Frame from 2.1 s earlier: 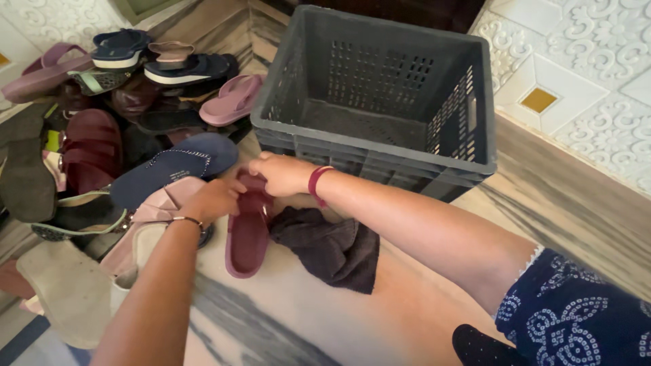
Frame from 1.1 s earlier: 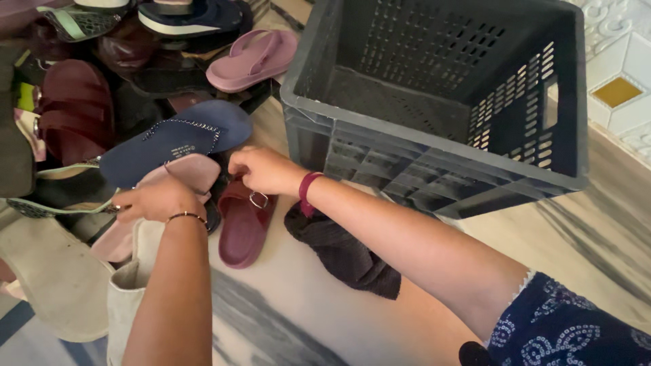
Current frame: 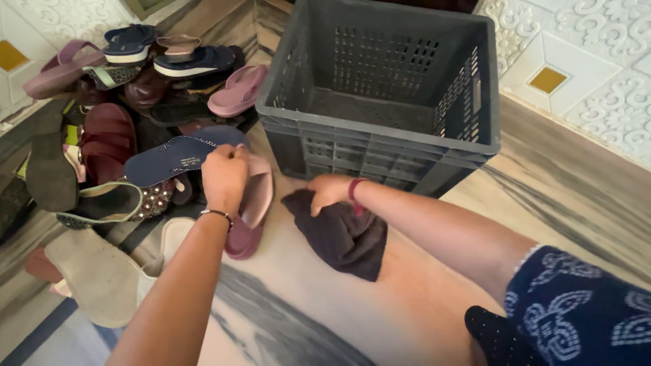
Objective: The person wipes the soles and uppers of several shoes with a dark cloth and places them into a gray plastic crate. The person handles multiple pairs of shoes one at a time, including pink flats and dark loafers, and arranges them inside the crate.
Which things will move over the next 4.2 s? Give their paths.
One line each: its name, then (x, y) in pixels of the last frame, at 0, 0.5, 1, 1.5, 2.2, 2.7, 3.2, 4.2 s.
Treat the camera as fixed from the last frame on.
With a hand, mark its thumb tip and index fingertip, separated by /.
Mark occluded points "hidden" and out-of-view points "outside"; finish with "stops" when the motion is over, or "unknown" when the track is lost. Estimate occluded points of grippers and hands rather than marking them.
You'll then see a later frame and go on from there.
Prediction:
pink cross-strap sandal: (252, 193) (258, 202) (231, 195) (238, 205) (239, 211) (254, 202) (255, 207) (252, 234)
dark cloth: (341, 236) (323, 224) (276, 240) (278, 236) (276, 233) (284, 245) (286, 246) (289, 240)
left hand: (239, 148)/(237, 156) (262, 151)/(260, 162) (213, 153)/(219, 165) (221, 161)/(234, 169) (224, 169)/(219, 174) (250, 191)/(246, 200) (244, 207)/(247, 213) (231, 167)/(240, 164)
right hand: (315, 214)/(312, 196) (290, 158)/(285, 154) (259, 196)/(243, 200) (246, 187)/(235, 177) (251, 194)/(234, 199) (258, 171)/(253, 158) (254, 166)/(257, 146) (250, 188)/(247, 172)

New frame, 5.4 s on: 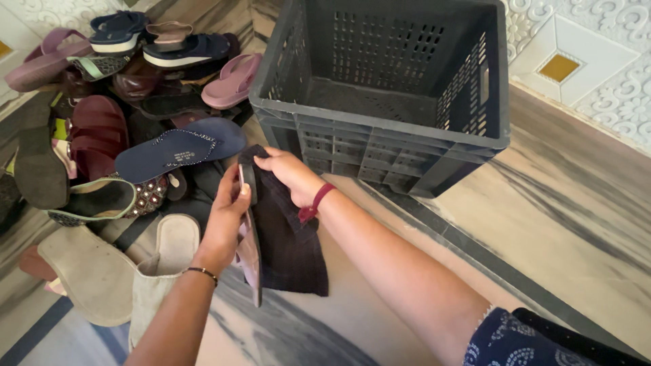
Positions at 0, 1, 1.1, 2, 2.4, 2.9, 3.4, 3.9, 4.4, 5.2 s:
pink cross-strap sandal: (249, 232) (235, 218) (229, 218) (240, 223) (241, 222) (219, 204) (228, 206) (213, 197) (222, 199) (228, 199)
dark cloth: (285, 232) (290, 217) (290, 219) (293, 215) (292, 213) (287, 223) (286, 238) (282, 228) (282, 238) (292, 260)
left hand: (247, 188)/(241, 165) (202, 172)/(200, 146) (202, 173)/(198, 146) (207, 173)/(212, 148) (206, 170)/(212, 149) (189, 164)/(192, 148) (180, 158)/(185, 144) (167, 158)/(171, 142) (175, 153)/(176, 139) (201, 178)/(185, 160)
right hand: (255, 158)/(245, 157) (251, 203)/(227, 184) (240, 215)/(224, 198) (236, 186)/(223, 166) (230, 178)/(226, 153) (224, 210)/(221, 195) (247, 199)/(247, 198) (238, 217)/(231, 205) (240, 207)/(236, 197) (254, 202)/(250, 189)

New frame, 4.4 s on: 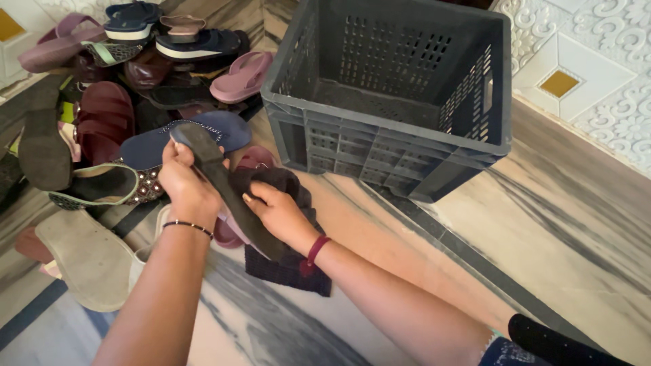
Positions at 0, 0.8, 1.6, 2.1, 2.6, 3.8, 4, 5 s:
pink cross-strap sandal: (226, 191) (232, 191) (226, 208) (213, 203) (230, 182) (236, 189) (239, 187) (210, 162)
dark cloth: (285, 232) (294, 254) (290, 232) (285, 236) (280, 214) (292, 222) (296, 220) (278, 211)
left hand: (182, 143)/(184, 130) (206, 170)/(191, 150) (199, 193)/(209, 187) (187, 187)/(194, 183) (226, 181)/(216, 175) (209, 148)/(248, 155) (213, 149)/(250, 154) (156, 135)/(199, 124)
right hand: (244, 199)/(241, 189) (259, 196)/(254, 182) (289, 154)/(303, 142) (273, 212)/(272, 191) (233, 237)/(240, 222) (233, 231)/(232, 215) (230, 215)/(231, 195) (232, 201)/(231, 189)

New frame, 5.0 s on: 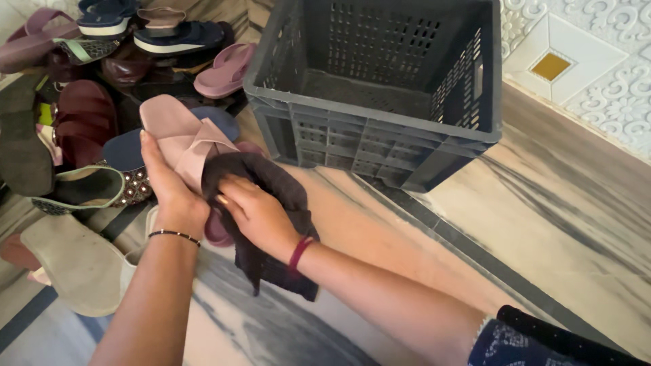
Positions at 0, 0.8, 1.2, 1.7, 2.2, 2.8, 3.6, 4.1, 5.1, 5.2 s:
pink cross-strap sandal: (198, 161) (217, 185) (228, 196) (231, 209) (241, 214) (211, 195) (212, 186) (203, 183) (180, 176) (177, 174)
dark cloth: (270, 208) (282, 200) (287, 196) (278, 188) (282, 187) (286, 195) (279, 232) (278, 225) (269, 212) (264, 209)
left hand: (140, 135)/(186, 122) (180, 136)/(220, 136) (196, 148)/(229, 144) (190, 147)/(234, 150) (201, 147)/(251, 168) (157, 141)/(195, 130) (153, 141)/(194, 130) (138, 142)/(178, 127) (111, 151)/(145, 132) (114, 145)/(148, 131)
right hand: (221, 200)/(221, 187) (233, 194)/(236, 184) (229, 161)/(223, 149) (217, 186)/(216, 176) (232, 177)/(227, 157) (232, 177)/(228, 159) (236, 182)/(237, 180) (241, 202)/(238, 206) (236, 244)/(245, 239) (228, 251)/(246, 254)

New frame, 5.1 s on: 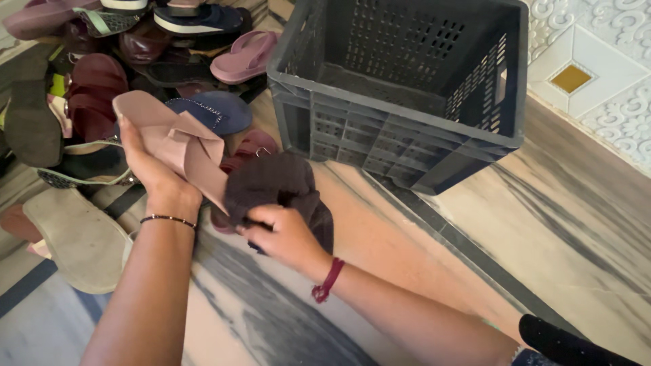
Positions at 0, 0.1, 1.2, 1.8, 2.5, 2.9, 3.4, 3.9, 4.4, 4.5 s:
pink cross-strap sandal: (188, 155) (186, 153) (209, 140) (203, 134) (201, 157) (202, 130) (223, 150) (237, 167) stops
dark cloth: (277, 198) (273, 195) (280, 191) (276, 197) (269, 193) (280, 202) (276, 217) (275, 174) stops
left hand: (121, 122)/(156, 106) (125, 116)/(159, 105) (167, 101)/(206, 102) (151, 83)/(191, 106) (151, 97)/(185, 111) (146, 99)/(193, 119) (200, 128)/(206, 121) (215, 143)/(228, 145) (213, 147)/(226, 154) (215, 146)/(229, 151)
right hand: (242, 228)/(251, 224) (234, 234)/(251, 239) (241, 184)/(237, 172) (240, 215)/(240, 198) (233, 224)/(234, 217) (238, 202)/(240, 193) (263, 173)/(268, 172) (237, 188)/(245, 192) (242, 196)/(248, 202) (243, 193)/(247, 197)

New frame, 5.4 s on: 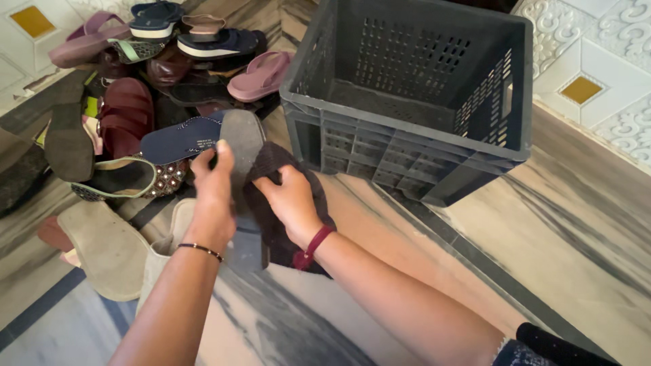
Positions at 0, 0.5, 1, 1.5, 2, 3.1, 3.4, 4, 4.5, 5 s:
pink cross-strap sandal: (242, 188) (254, 198) (252, 217) (231, 173) (237, 194) (219, 167) (234, 168) (229, 147) (226, 141) (210, 154)
dark cloth: (285, 203) (296, 193) (285, 180) (282, 205) (286, 192) (280, 201) (290, 196) (288, 200) (295, 204) (287, 218)
left hand: (226, 148)/(220, 155) (231, 149)/(259, 152) (223, 157)/(254, 159) (200, 145)/(237, 139) (212, 142)/(251, 142) (178, 142)/(219, 137) (198, 140)/(235, 135) (196, 138)/(240, 132) (200, 147)/(244, 146) (181, 157)/(226, 152)
right hand: (254, 179)/(258, 174) (256, 164)/(248, 174) (243, 177)/(244, 185) (234, 234)/(234, 227) (249, 203)/(249, 205) (239, 221)/(241, 222) (250, 190)/(249, 201) (255, 220)/(254, 202) (263, 212)/(266, 186) (259, 199)/(265, 193)

